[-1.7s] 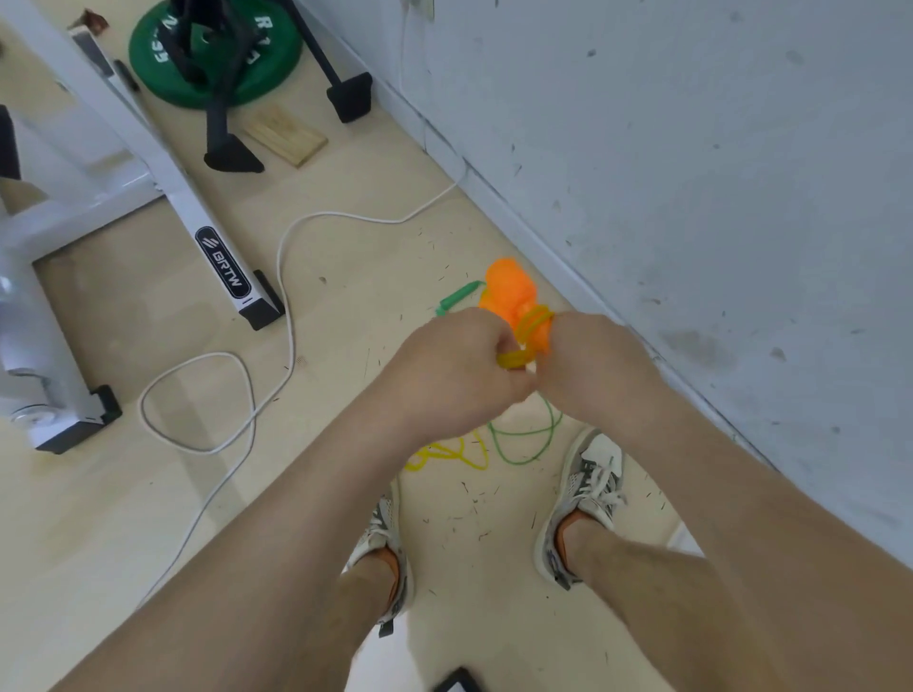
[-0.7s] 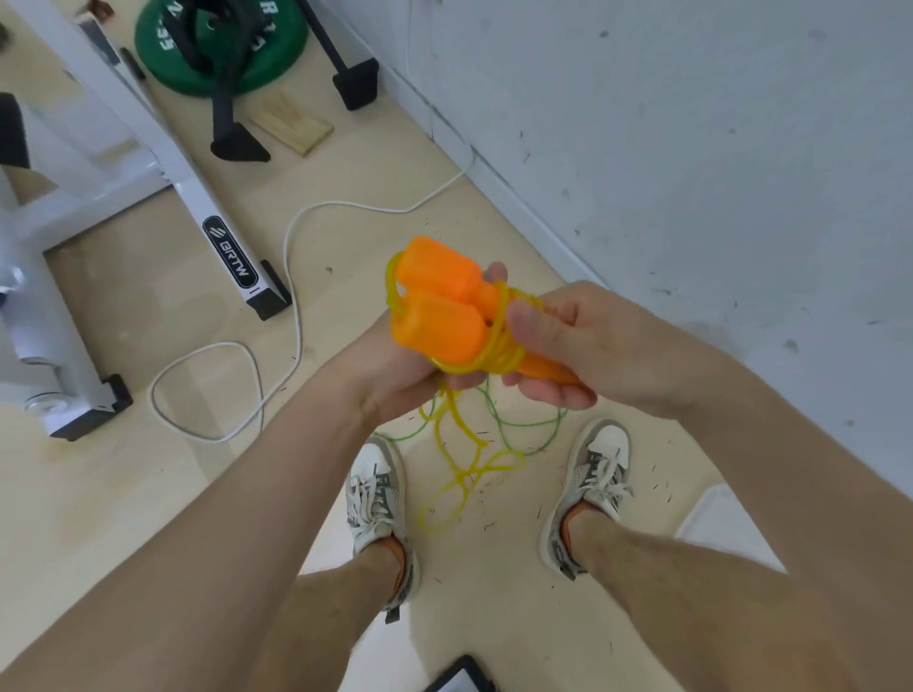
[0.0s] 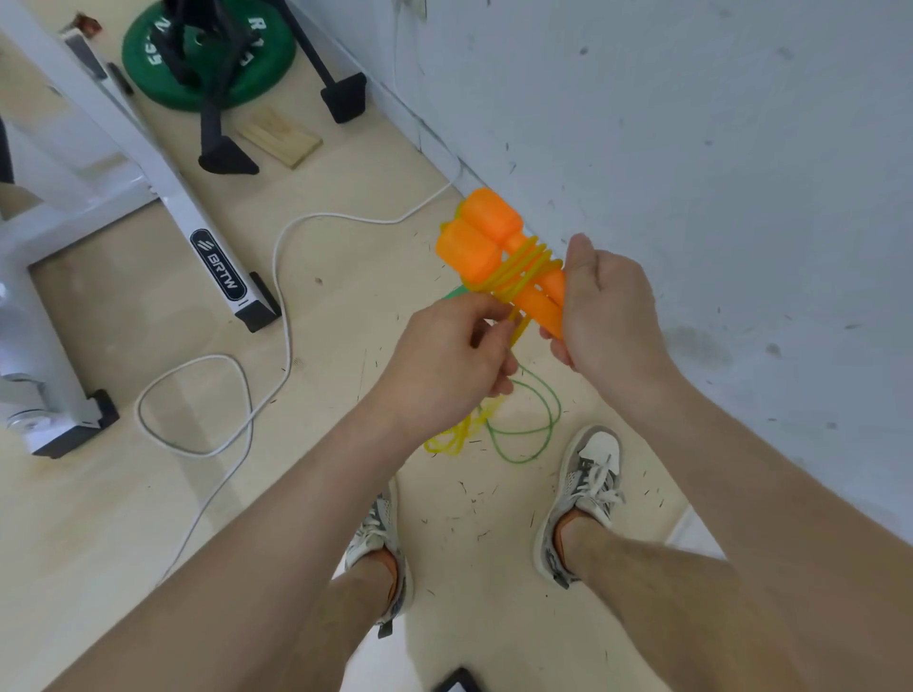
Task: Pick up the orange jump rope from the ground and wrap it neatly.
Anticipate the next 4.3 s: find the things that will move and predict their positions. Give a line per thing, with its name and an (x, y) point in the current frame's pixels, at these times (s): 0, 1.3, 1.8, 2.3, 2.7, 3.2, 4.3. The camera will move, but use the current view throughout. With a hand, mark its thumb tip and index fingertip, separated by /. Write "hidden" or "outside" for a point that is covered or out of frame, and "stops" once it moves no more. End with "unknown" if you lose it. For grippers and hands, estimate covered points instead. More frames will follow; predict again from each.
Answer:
orange jump rope with yellow cord: (516, 273) (480, 383) (517, 336) (524, 311) (502, 397) (487, 399) (499, 411)
left hand: (504, 319)/(523, 324) (493, 325)/(485, 350) (478, 326)/(486, 330) (520, 386)/(522, 373) (537, 364)/(526, 341) (512, 351)/(497, 360) (530, 367)/(513, 368)
right hand: (584, 232)/(562, 301) (498, 252)/(536, 355) (552, 228)/(554, 330) (591, 249)/(585, 322) (522, 296)/(543, 333) (493, 271)/(537, 360) (489, 302)/(543, 364)

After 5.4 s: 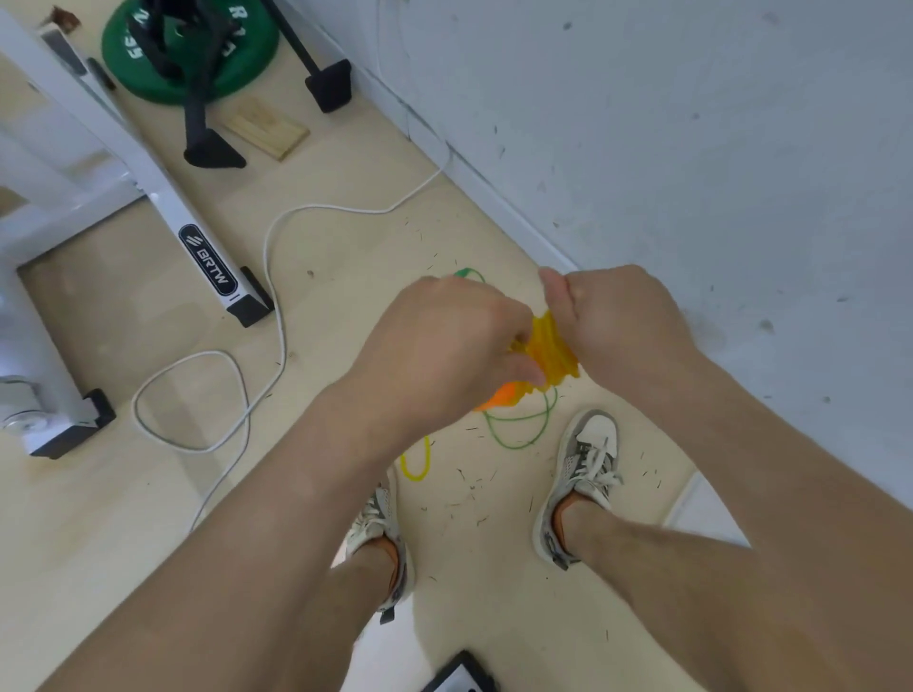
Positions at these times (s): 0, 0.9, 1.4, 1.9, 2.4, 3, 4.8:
orange jump rope with yellow cord: (542, 354) (584, 269) (529, 357) (513, 329) (532, 295) (519, 318) (547, 334)
left hand: (564, 357)/(530, 336) (532, 324)/(524, 337) (532, 360)/(505, 337) (537, 343)/(504, 325) (531, 319)/(521, 278) (553, 327)/(537, 311) (543, 213)/(507, 278)
right hand: (542, 263)/(577, 322) (659, 188)/(662, 268) (523, 261)/(578, 321) (514, 227)/(539, 263) (510, 254)/(495, 272) (484, 258)/(497, 297) unknown

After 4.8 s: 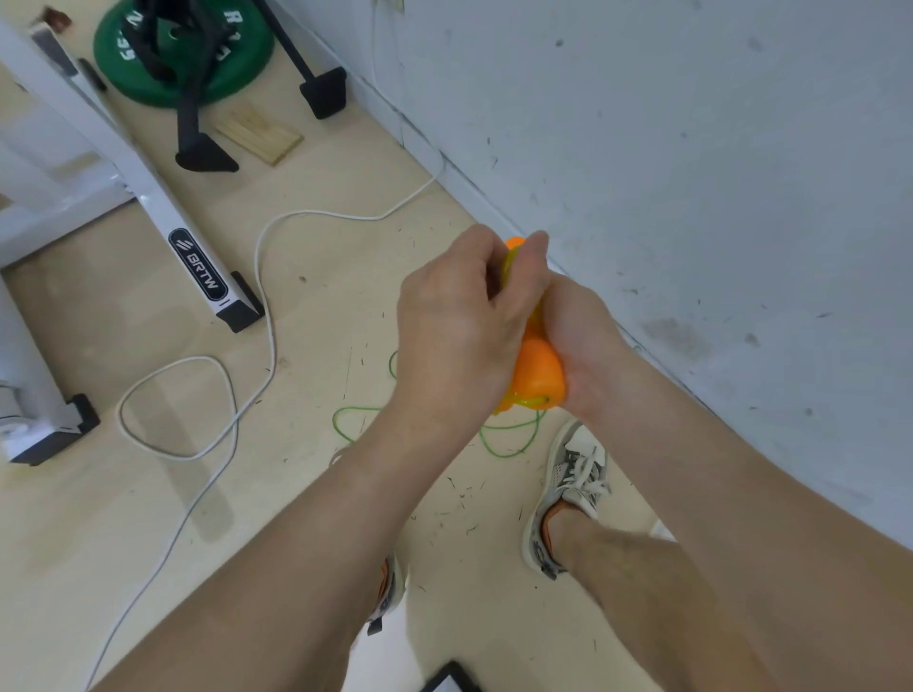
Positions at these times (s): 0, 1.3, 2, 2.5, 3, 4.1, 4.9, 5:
orange jump rope with yellow cord: (535, 350) (564, 280) (571, 260) (568, 252) (547, 243) (522, 306) (517, 347) (519, 365)
left hand: (532, 232)/(496, 293) (555, 349)/(546, 252) (555, 324)/(535, 218) (560, 313)/(526, 260) (467, 371)/(493, 359) (540, 386)/(513, 380) (511, 354)/(467, 371) (490, 351)/(479, 365)

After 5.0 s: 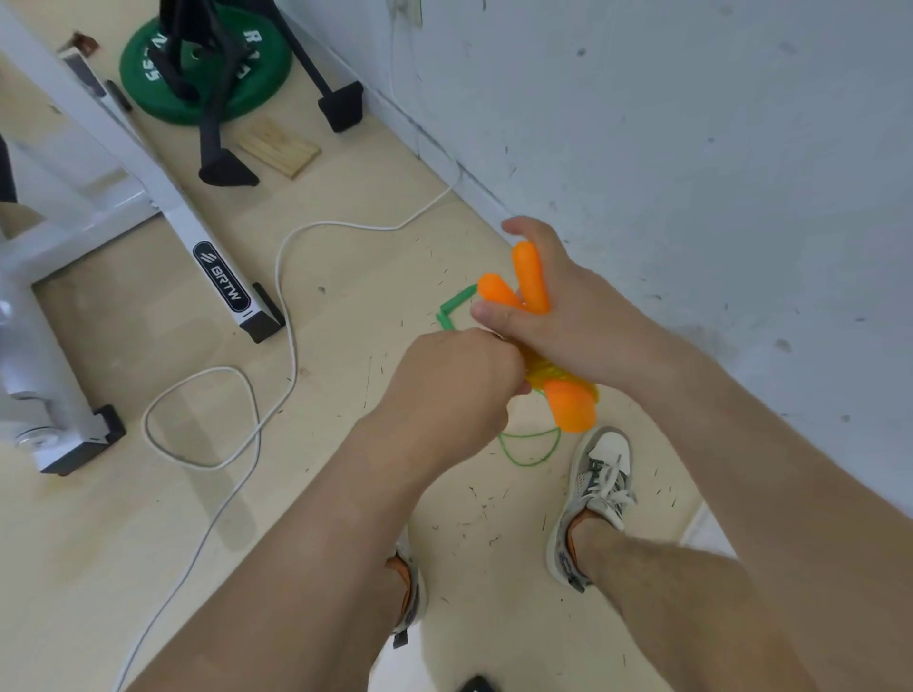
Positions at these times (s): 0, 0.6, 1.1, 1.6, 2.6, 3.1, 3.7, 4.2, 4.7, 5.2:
orange jump rope with yellow cord: (556, 374) (534, 349) (521, 412) (544, 392) hidden hidden hidden hidden hidden hidden
left hand: (525, 360)/(513, 374) (507, 336)/(492, 324) (468, 283)/(459, 300) (507, 231)/(544, 220) unknown
right hand: (471, 306)/(496, 228) (505, 310)/(512, 261) (454, 346)/(460, 361) (479, 329)/(491, 339) unknown

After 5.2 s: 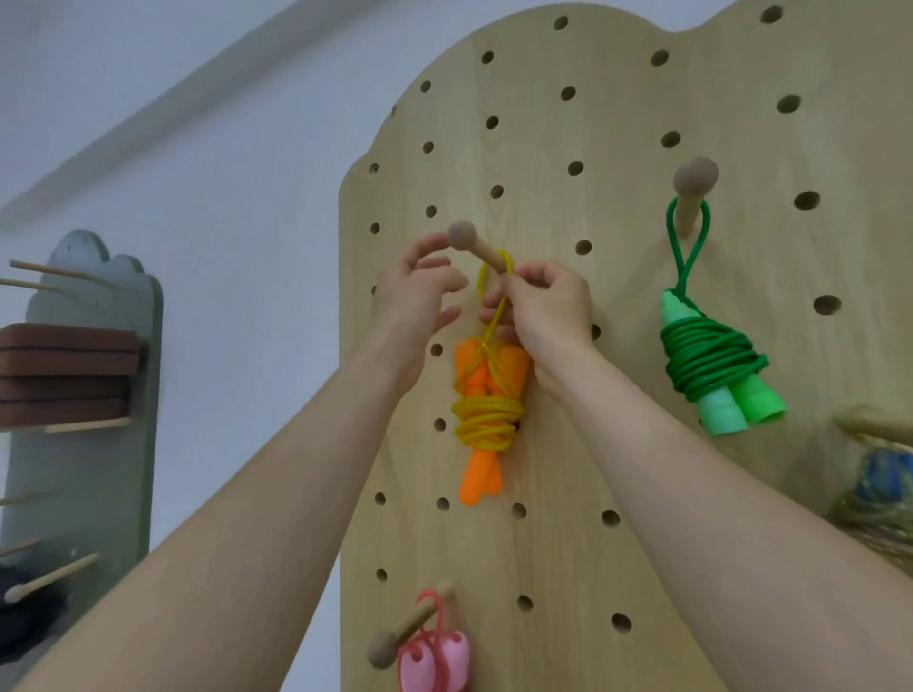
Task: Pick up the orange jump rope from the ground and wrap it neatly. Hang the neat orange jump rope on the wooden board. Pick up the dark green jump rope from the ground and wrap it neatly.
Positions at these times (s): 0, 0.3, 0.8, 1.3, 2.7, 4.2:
left hand: (461, 283)/(459, 239) (468, 225)/(471, 221) (448, 320)/(461, 316) outside unknown
right hand: (508, 280)/(505, 273) (531, 293)/(519, 273) (489, 407)/(463, 387) outside unknown

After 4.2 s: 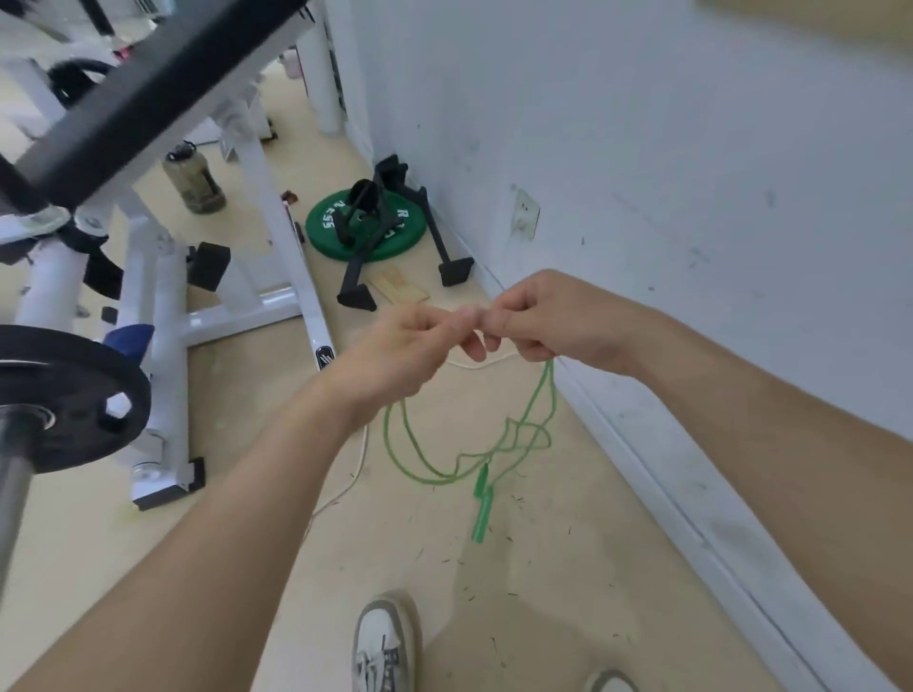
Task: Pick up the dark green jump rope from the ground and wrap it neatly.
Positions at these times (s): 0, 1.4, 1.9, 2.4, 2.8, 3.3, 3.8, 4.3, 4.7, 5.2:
dark green jump rope: (482, 449) (466, 455) (479, 438) (480, 430) (475, 425) (501, 428) (502, 482) (498, 435) (522, 413) (506, 477)
left hand: (486, 306)/(477, 358) (430, 381)/(454, 386) (472, 418)/(482, 413) (468, 395)/(474, 424) (445, 356)/(477, 407) (474, 445)/(483, 446) (506, 483)/(499, 469) (499, 436)/(498, 447) (492, 437)/(504, 448) (502, 461)/(501, 458)
right hand: (467, 316)/(497, 355) (442, 434)/(435, 461) (476, 442)/(473, 382) (459, 439)/(459, 463) (469, 432)/(469, 458) (496, 458)/(506, 453) (477, 504)/(513, 508) (482, 469)/(508, 484) (507, 435)/(522, 451) (496, 505)/(525, 496)

